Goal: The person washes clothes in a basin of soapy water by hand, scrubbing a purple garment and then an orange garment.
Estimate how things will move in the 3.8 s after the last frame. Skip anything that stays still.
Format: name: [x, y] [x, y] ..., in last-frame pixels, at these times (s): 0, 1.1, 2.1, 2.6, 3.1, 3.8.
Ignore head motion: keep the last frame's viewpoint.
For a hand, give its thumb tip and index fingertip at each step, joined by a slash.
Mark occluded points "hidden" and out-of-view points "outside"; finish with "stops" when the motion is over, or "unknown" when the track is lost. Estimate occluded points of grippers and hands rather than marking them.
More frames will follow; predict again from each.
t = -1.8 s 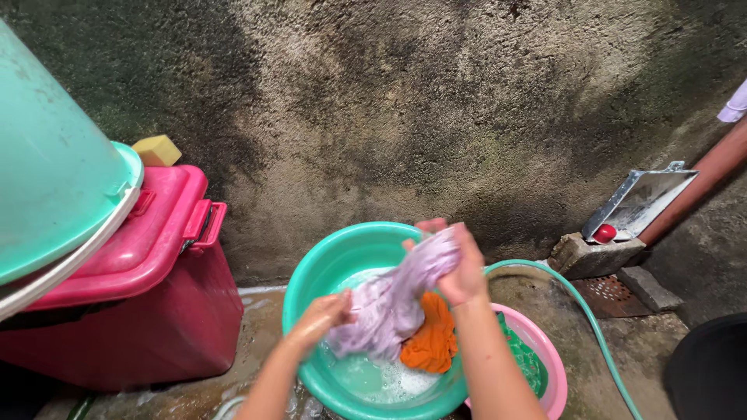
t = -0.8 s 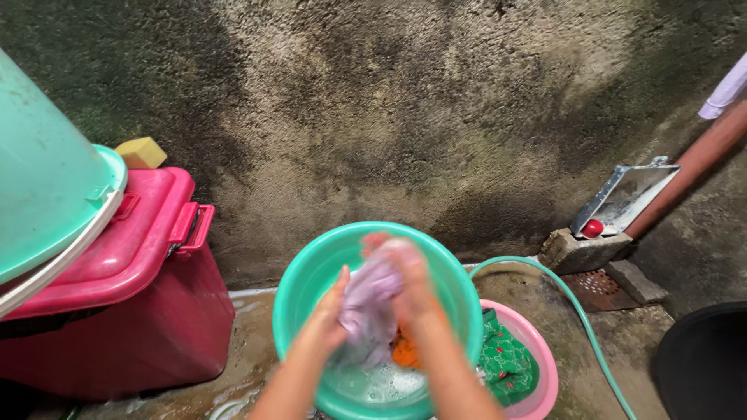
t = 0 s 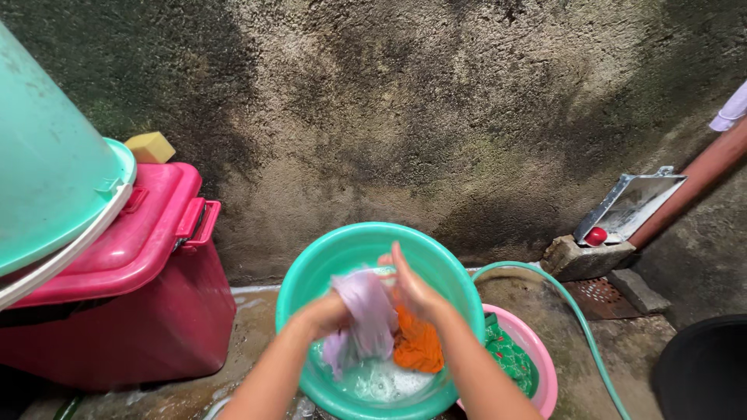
light purple garment: [364, 313] [362, 310] [353, 328] [358, 335] [362, 334] [337, 310]
left hand: [377, 285]/[394, 289] [335, 274]/[359, 270] [317, 277]/[347, 285] [367, 290]/[382, 299] [318, 269]/[366, 278] [302, 260]/[332, 270]
right hand: [400, 250]/[380, 265] [402, 246]/[395, 252] [403, 315]/[402, 298] [353, 265]/[360, 284] [393, 289]/[399, 286] [391, 334]/[389, 323]

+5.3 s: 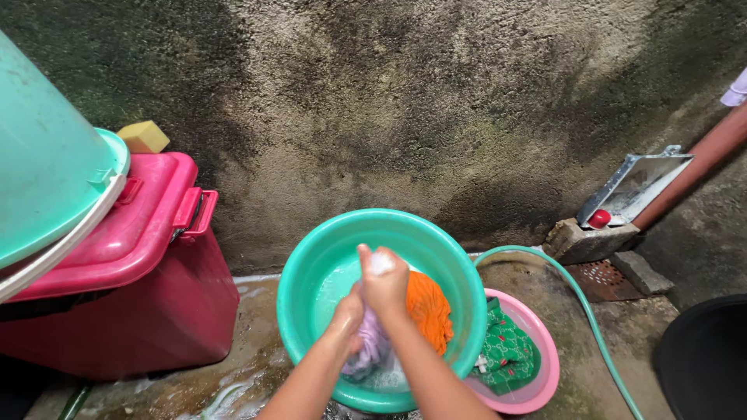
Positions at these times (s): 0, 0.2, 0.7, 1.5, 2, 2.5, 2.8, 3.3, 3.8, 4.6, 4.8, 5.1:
light purple garment: [369, 331] [367, 315] [371, 283] [351, 303] [349, 300] [370, 295] [340, 301] [362, 330] [363, 306] [361, 299] [357, 327] [349, 291]
left hand: [361, 280]/[382, 288] [362, 264]/[387, 277] [335, 261]/[355, 272] [342, 279]/[347, 252] [328, 267]/[349, 266] [327, 276]/[342, 285] [291, 260]/[314, 258] [356, 275]/[378, 277] [344, 288]/[343, 292] [380, 323]/[393, 321] [374, 306]/[380, 301] [329, 248]/[344, 244]
right hand: [361, 251]/[371, 271] [375, 257]/[383, 255] [414, 231]/[397, 230] [366, 293]/[363, 291] [356, 313]/[354, 291] [430, 244]/[420, 249] [404, 285]/[401, 278] [358, 246]/[365, 267] [412, 262]/[405, 274] [346, 201]/[351, 206] [372, 250]/[377, 245] [387, 291]/[379, 293]

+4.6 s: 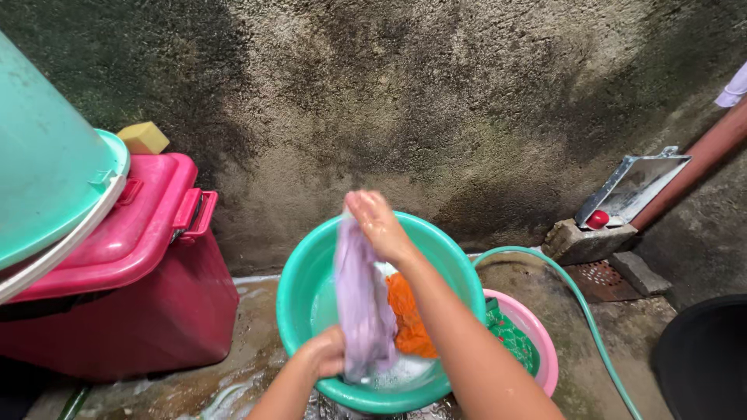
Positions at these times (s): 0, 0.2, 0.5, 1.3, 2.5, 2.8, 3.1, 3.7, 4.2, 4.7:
light purple garment: [363, 301] [359, 329] [351, 294] [350, 316] [352, 310] [375, 338] [372, 331] [352, 316] [376, 326] [363, 278]
left hand: [382, 325]/[395, 323] [376, 308]/[382, 304] [331, 250]/[346, 247] [360, 281]/[378, 282] [313, 252]/[344, 264] [355, 280]/[371, 283] [362, 279]/[375, 280] [324, 257]/[349, 268] [348, 277]/[363, 279] [379, 198]/[380, 207]
right hand: [349, 204]/[353, 209] [373, 253]/[379, 248] [389, 293]/[380, 296] [360, 265]/[361, 276] [410, 270]/[404, 265] [340, 275]/[346, 293] [356, 254]/[356, 271] [368, 279]/[364, 286] [328, 267]/[333, 289] [377, 261]/[366, 268]

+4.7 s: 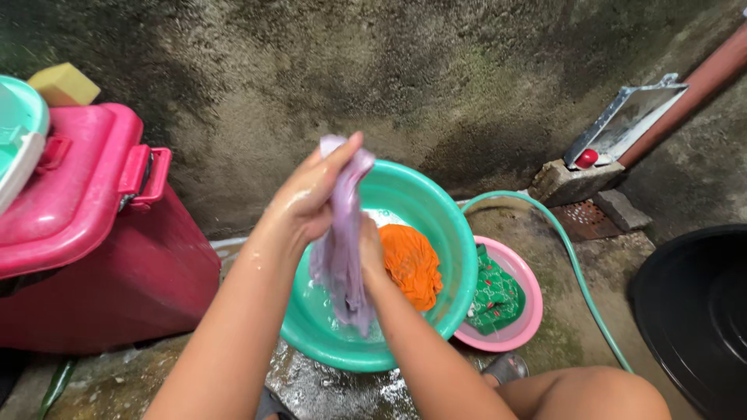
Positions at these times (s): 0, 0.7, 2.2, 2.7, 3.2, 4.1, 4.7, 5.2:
light purple garment: [344, 233] [345, 188] [344, 269] [376, 190] [371, 198] [325, 251] [339, 277] [333, 251]
left hand: [355, 138]/[358, 150] [370, 194]/[339, 183] [334, 249]/[325, 230] [372, 119]/[364, 79] [391, 191]/[369, 183] [269, 145]/[263, 159] [286, 256]/[285, 253] [306, 223]/[327, 222]
right hand: [359, 213]/[348, 220] [366, 185]/[331, 184] [356, 250]/[353, 235] [390, 170]/[359, 166] [384, 168]/[353, 168] [353, 265]/[350, 261] [369, 249]/[389, 227] [329, 212]/[329, 205]

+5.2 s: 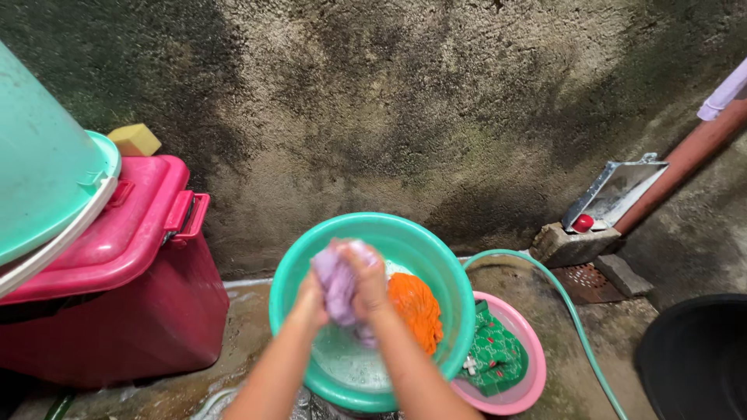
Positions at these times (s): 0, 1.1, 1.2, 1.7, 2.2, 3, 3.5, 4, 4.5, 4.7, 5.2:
light purple garment: [342, 286] [336, 272] [338, 277] [349, 295] [354, 301] [358, 304] [365, 298] [361, 288] [357, 299] [362, 303] [376, 274]
left hand: [319, 262]/[338, 262] [276, 235]/[281, 220] [274, 234]/[296, 230] [304, 264]/[332, 269] [339, 264]/[357, 274] [350, 270]/[369, 275] [357, 255]/[371, 267] [328, 259]/[349, 266] [345, 263]/[358, 269] [362, 250]/[373, 260] [344, 266]/[356, 277]
right hand: [343, 248]/[342, 244] [406, 251]/[400, 250] [397, 249]/[391, 245] [397, 257]/[377, 248] [347, 235]/[363, 232] [360, 243]/[366, 261] [371, 256]/[381, 249] [380, 250]/[372, 247] [349, 248]/[353, 266] [371, 267]/[380, 265] [426, 208]/[415, 206]

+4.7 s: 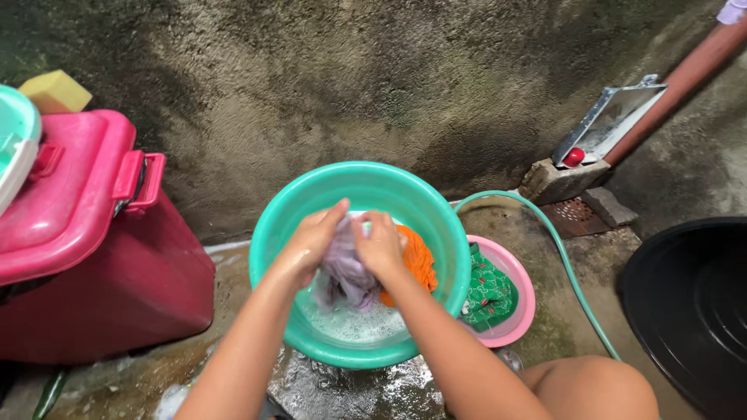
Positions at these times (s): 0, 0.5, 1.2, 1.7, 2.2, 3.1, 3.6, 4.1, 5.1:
light purple garment: [348, 262] [360, 232] [340, 263] [345, 242] [336, 277] [322, 250] [338, 179] [337, 190] [333, 271]
left hand: [342, 205]/[355, 216] [322, 225]/[338, 234] [321, 197]/[327, 184] [296, 209]/[314, 214] [316, 227]/[341, 235] [278, 159]/[324, 203] [327, 83]/[344, 102] [346, 185]/[323, 183] [340, 277]/[321, 260]
right hand: [355, 222]/[364, 219] [414, 151]/[400, 149] [347, 203]/[369, 196] [359, 198]/[353, 188] [324, 199]/[332, 226] [353, 278]/[349, 287] [357, 180]/[327, 177] [341, 172]/[324, 172] [347, 305]/[346, 259]

